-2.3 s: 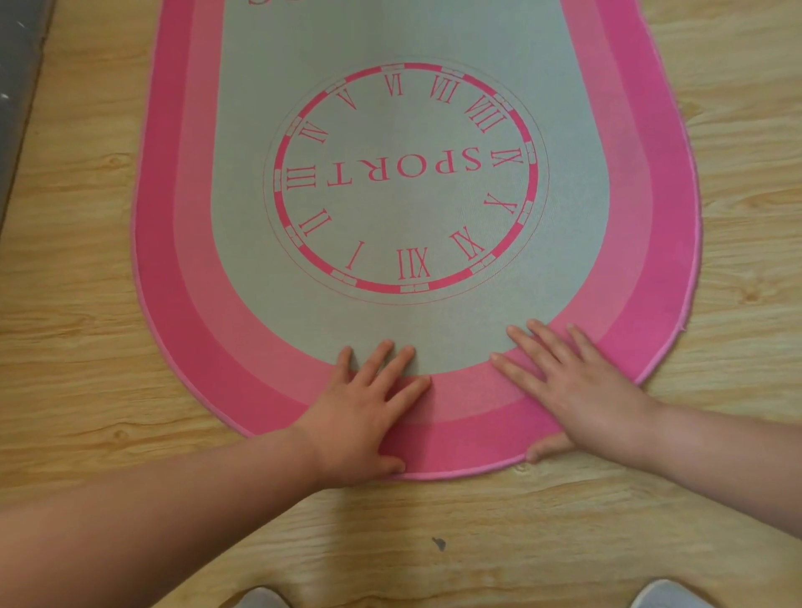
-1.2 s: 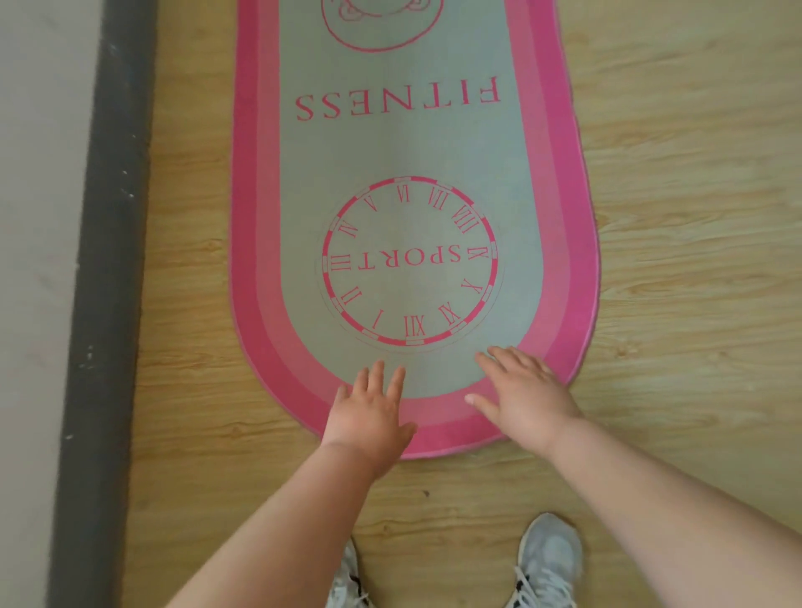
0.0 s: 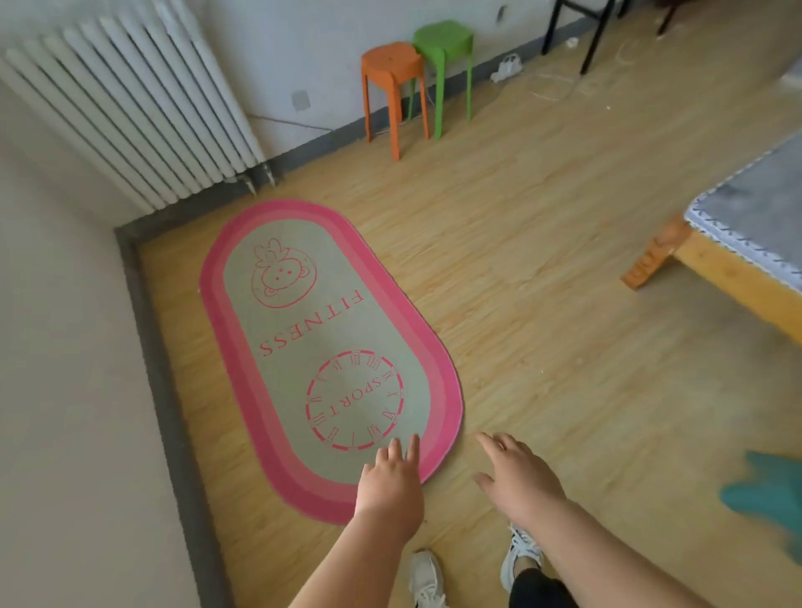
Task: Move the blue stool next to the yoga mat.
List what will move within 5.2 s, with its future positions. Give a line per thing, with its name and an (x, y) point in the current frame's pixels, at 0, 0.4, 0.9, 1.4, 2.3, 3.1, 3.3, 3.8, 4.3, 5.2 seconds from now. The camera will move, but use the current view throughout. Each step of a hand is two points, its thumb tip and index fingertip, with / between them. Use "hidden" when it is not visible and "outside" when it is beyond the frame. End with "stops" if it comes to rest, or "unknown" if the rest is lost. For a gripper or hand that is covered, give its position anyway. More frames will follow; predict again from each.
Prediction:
small teal plastic stool: (774, 499) (774, 499) (774, 499) (774, 499) (774, 499) (790, 502) (778, 475) (673, 402) (579, 345) (492, 313)
left hand: (402, 489)/(413, 426) (583, 467)/(611, 422) outside outside outside (788, 470)/(782, 463) (767, 446)/(766, 439) (657, 397)/(645, 381) (559, 347)/(553, 343) (487, 320)/(474, 316)
right hand: (476, 468)/(476, 426) (672, 505)/(678, 471) outside outside outside outside outside (725, 388)/(730, 381) (608, 319)/(613, 318) (505, 298)/(506, 295)

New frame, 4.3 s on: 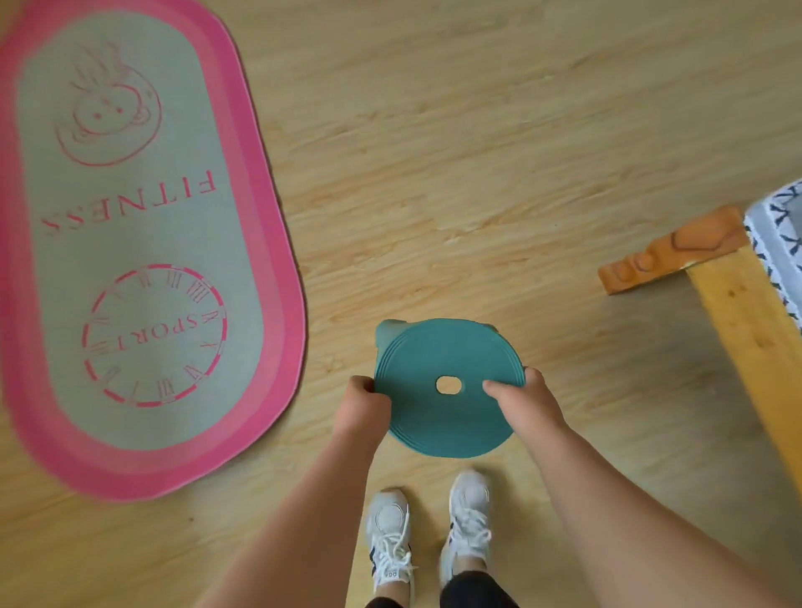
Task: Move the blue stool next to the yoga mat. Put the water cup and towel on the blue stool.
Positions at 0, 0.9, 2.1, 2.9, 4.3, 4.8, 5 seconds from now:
small teal plastic stool: (447, 386) (382, 276) (370, 265) stops
left hand: (377, 408)/(380, 390) (339, 291)/(331, 274) (408, 263)/(396, 232) outside unknown
right hand: (488, 383)/(507, 375) (390, 258)/(399, 252) (491, 257)/(524, 234) outside unknown

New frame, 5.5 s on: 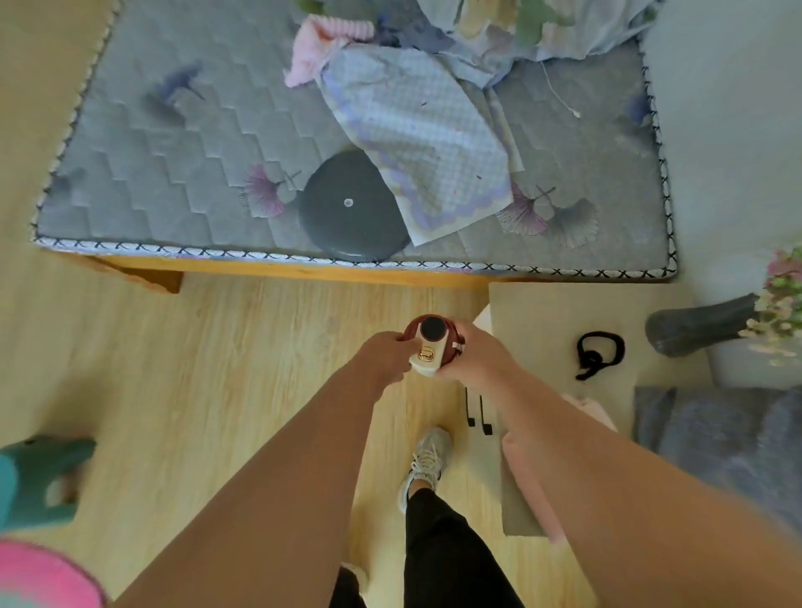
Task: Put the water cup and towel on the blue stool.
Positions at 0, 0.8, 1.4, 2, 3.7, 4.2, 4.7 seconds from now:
white water bottle with red lid: (431, 343) outside outside outside outside stops
left hand: (420, 343)/(414, 346) outside outside outside unknown
right hand: (429, 377)/(437, 326) outside outside outside outside outside outside

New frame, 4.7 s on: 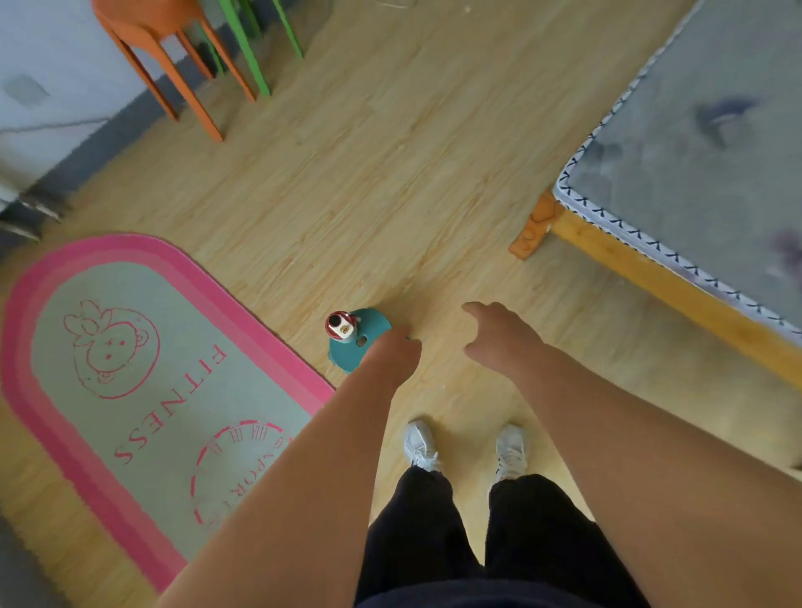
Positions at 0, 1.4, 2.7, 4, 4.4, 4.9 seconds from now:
folded pink towel: hidden outside outside (681, 518) (575, 457) (500, 419)
left hand: (405, 349)/(399, 336) outside outside (654, 527)/(635, 514) (559, 458)/(559, 465) (483, 394)/(495, 414)
right hand: (472, 340)/(465, 298) outside outside (699, 514)/(709, 487) (590, 452)/(577, 444) (509, 406)/(490, 409)

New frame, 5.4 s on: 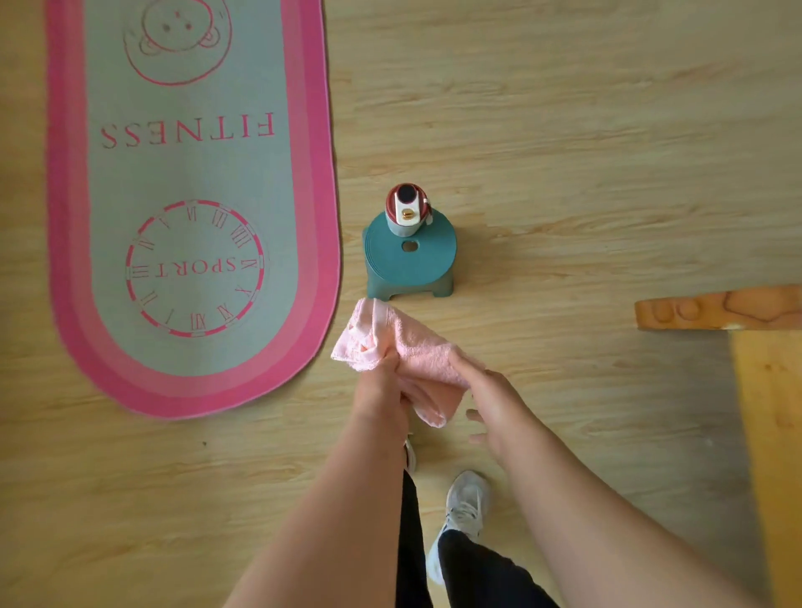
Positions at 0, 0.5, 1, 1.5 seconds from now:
folded pink towel: (403, 356) (392, 262) (411, 256) (405, 251)
left hand: (400, 351)/(410, 360) (385, 278)/(390, 274) (407, 267)/(409, 278) (377, 289)/(386, 297)
right hand: (448, 349)/(457, 369) (428, 276)/(434, 267) (444, 263)/(449, 247) (441, 264)/(460, 248)

